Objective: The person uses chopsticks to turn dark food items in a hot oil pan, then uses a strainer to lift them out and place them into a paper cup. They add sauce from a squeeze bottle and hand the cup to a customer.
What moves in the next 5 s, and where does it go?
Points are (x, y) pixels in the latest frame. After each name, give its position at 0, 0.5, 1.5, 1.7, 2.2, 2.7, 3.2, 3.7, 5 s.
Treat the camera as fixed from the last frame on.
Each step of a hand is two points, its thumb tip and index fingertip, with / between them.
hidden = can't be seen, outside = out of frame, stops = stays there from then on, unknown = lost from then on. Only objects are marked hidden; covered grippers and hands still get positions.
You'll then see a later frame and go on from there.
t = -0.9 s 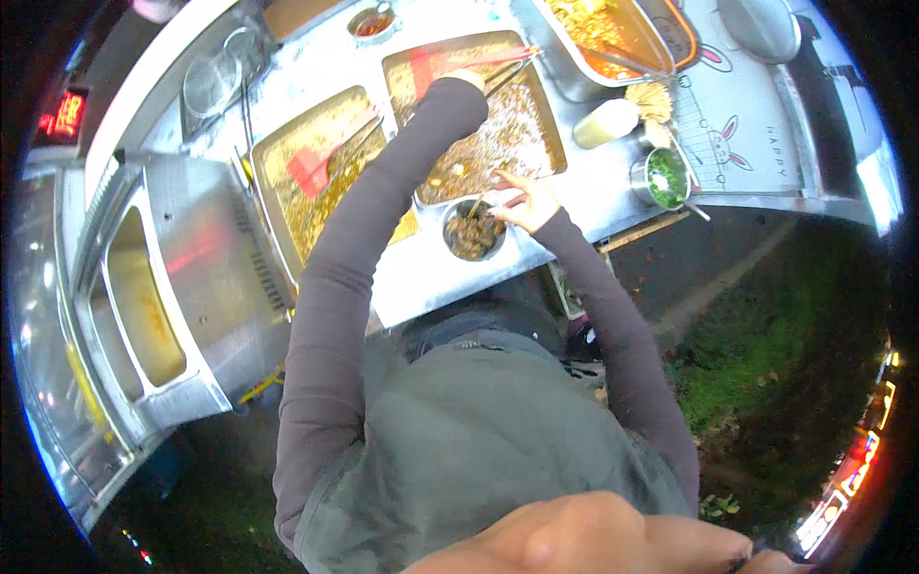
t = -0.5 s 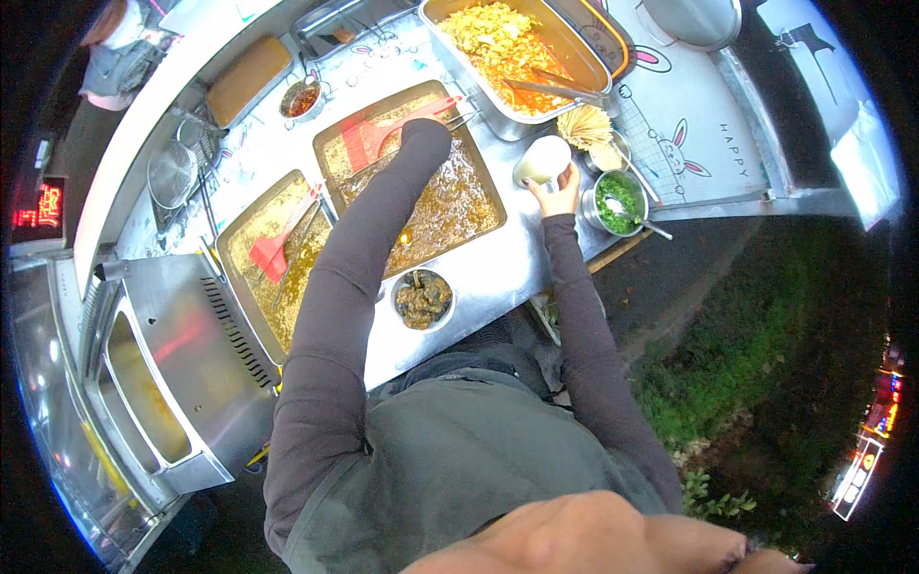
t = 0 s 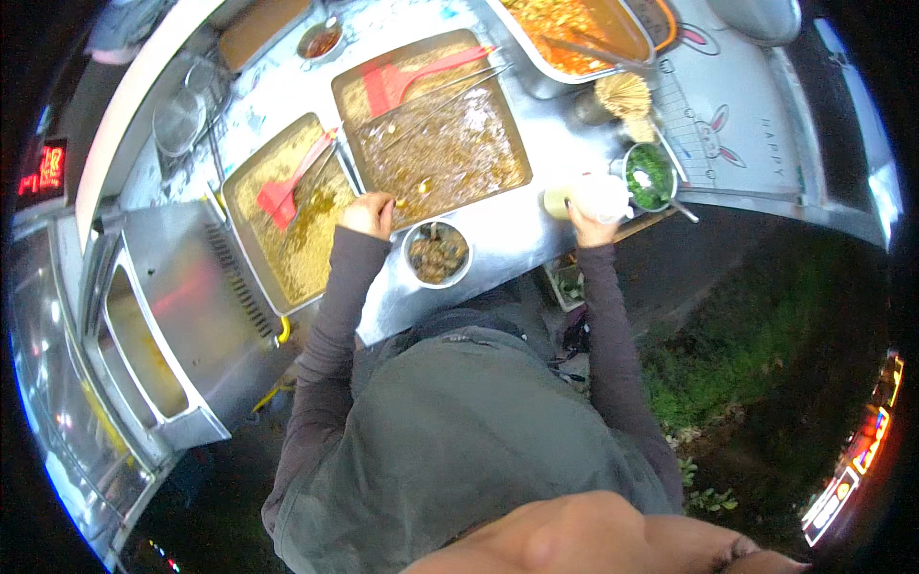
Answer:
red paper cup of dark food: (437, 254) (462, 253) (511, 248) (511, 249) (510, 251) (509, 250) (508, 251) stops
translucent squeeze bottle: (589, 198) (517, 330) (525, 331) (517, 341) (541, 348) (524, 345) (530, 347) (536, 345) (567, 121)
left hand: (394, 204)/(391, 197) (426, 258)/(430, 251) (476, 253)/(476, 247) (475, 254)/(475, 246) (475, 255)/(474, 246) (474, 254)/(472, 245) (472, 256)/(471, 246) (456, 258)/(456, 250) (470, 238)/(479, 229)
right hand: (568, 202)/(590, 184) (531, 294)/(507, 302) (533, 280)/(507, 300) (522, 288)/(499, 310) (551, 302)/(524, 318) (531, 298)/(502, 316) (536, 307)/(511, 322) (539, 312)/(515, 322) (532, 268)/(537, 233)

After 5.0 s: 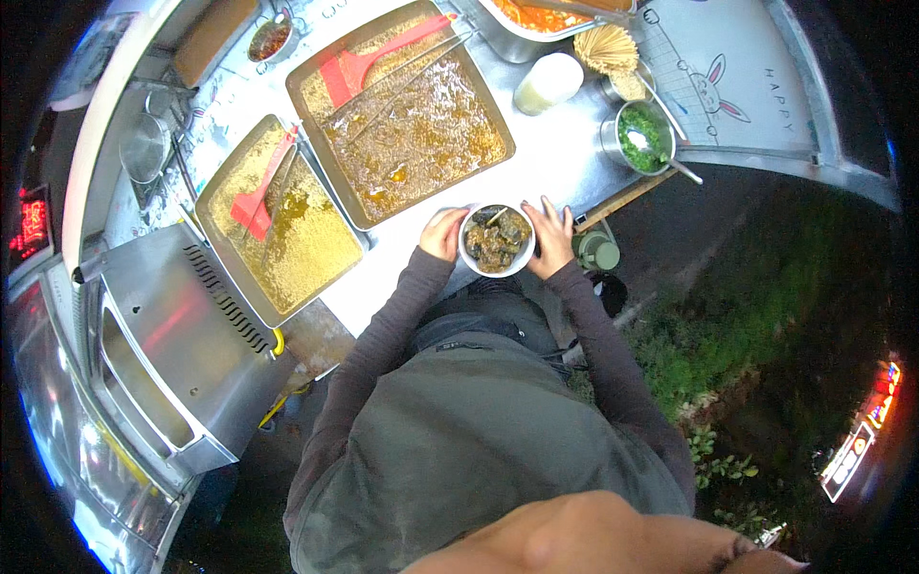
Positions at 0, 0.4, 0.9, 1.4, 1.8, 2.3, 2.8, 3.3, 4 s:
red paper cup of dark food: (497, 240) (501, 252) (422, 164) (347, 156) (363, 98) (403, 10) outside outside outside
wide metal serving tongs: (574, 6) (574, 6) (546, 0) outside outside outside outside hidden hidden
left hand: (457, 223)/(465, 212) (459, 217)/(474, 215) (346, 144)/(429, 102) (292, 159)/(357, 101) (297, 118)/(356, 67) (340, 23)/outside outside outside outside
right hand: (527, 247)/(528, 209) (513, 273)/(522, 213) (561, 13)/outside outside outside outside outside unknown

